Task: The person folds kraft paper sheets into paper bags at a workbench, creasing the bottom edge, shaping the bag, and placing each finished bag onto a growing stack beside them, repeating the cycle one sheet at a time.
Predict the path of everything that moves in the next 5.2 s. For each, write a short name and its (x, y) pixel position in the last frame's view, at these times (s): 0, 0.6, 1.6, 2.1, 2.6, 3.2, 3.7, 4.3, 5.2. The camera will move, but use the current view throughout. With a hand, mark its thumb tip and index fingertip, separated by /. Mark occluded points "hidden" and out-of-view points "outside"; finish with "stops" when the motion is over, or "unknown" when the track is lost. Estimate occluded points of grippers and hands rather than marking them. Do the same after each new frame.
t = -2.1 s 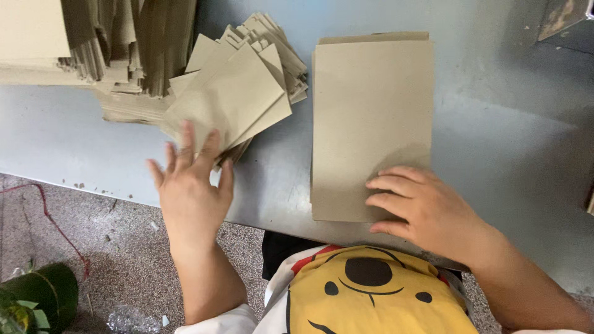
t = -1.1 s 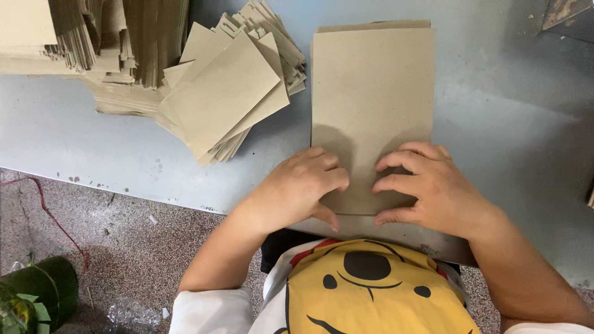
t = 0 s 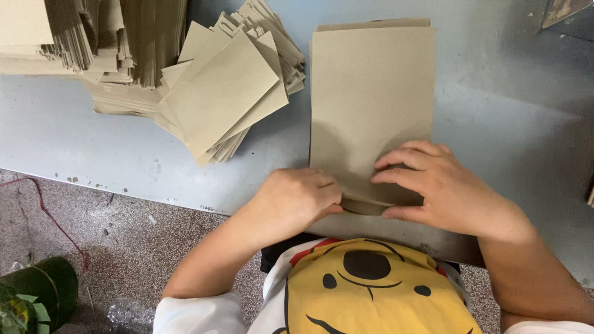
kraft paper sheet: (372, 119) (372, 118) (377, 188) (387, 175) (403, 206) (394, 206) (215, 64) (221, 83) (210, 78)
left hand: (337, 214)/(329, 203) (335, 195)/(332, 194) (364, 210)/(306, 110) (359, 195)/(365, 141) (356, 201)/(362, 194) (345, 207)/(342, 207) (164, 153)/(165, 122) (260, 131)/(243, 80) (332, 212)/(339, 201)
right hand: (385, 218)/(377, 182) (367, 225)/(372, 181) (440, 185)/(440, 169) (421, 162)/(417, 146) (419, 214)/(430, 158) (425, 157)/(426, 159) (387, 209)/(387, 177) (376, 217)/(372, 198) (370, 219)/(361, 188)

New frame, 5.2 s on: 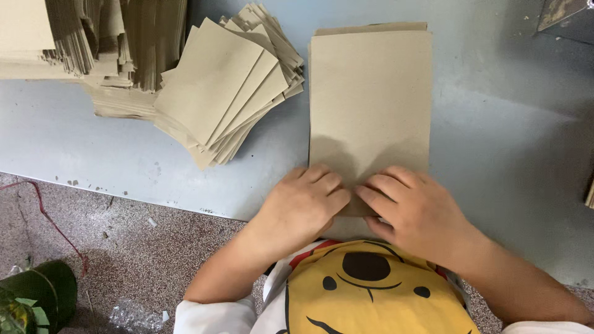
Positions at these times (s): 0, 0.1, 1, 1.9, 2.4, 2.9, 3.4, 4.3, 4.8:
kraft paper sheet: (369, 123) (369, 124) (377, 181) (398, 209) (216, 89) stops
kraft paper sheet: hidden hidden (370, 124) (370, 124) (370, 124) (370, 124) (368, 123) (392, 173) (382, 226)
left hand: (332, 213)/(338, 202) (333, 209)/(341, 195) (356, 191)/(365, 169) (335, 215)/(343, 211) (215, 146)/(207, 113) (335, 220)/(333, 204) (338, 202)/(336, 197) (360, 192)/(358, 170) (375, 222)/(360, 220)
right hand: (369, 221)/(360, 190) (365, 220)/(357, 190) (410, 174)/(411, 157) (460, 142)/(461, 146) (367, 227)/(366, 199) (372, 224)/(382, 199) (370, 215)/(364, 192) (431, 168)/(422, 159) (381, 204)/(388, 191)

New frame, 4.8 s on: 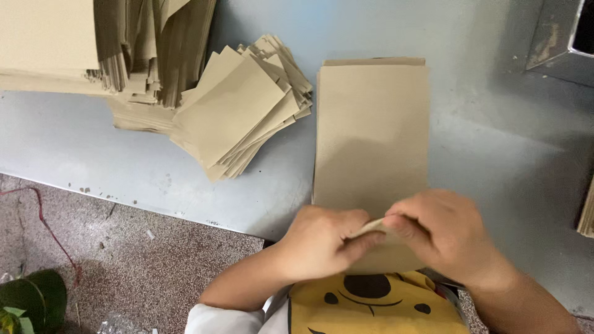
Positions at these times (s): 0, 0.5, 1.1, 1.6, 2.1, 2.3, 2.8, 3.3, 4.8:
kraft paper sheet: (382, 243) (376, 192) (230, 107) (230, 107) (230, 107) (230, 107) (230, 107) (230, 107) hidden
kraft paper sheet: (372, 148) (372, 148) (372, 148) (372, 148) (373, 146) (373, 145) (377, 200) (386, 194) (235, 111)
left hand: (375, 240)/(361, 237) (290, 226)/(309, 215) (300, 196)/(300, 168) (334, 240)/(338, 218) (332, 235)/(332, 216) (328, 226)/(337, 216) (363, 225)/(367, 176) (343, 202)/(338, 183) (294, 192)/(296, 174)
right hand: (382, 223)/(389, 210) (444, 168)/(453, 160) (374, 244)/(372, 214) (371, 241)/(372, 213) (373, 243)/(372, 210) (376, 241)/(370, 210) (405, 213)/(418, 175) (413, 190)/(405, 172) (372, 237)/(369, 217)

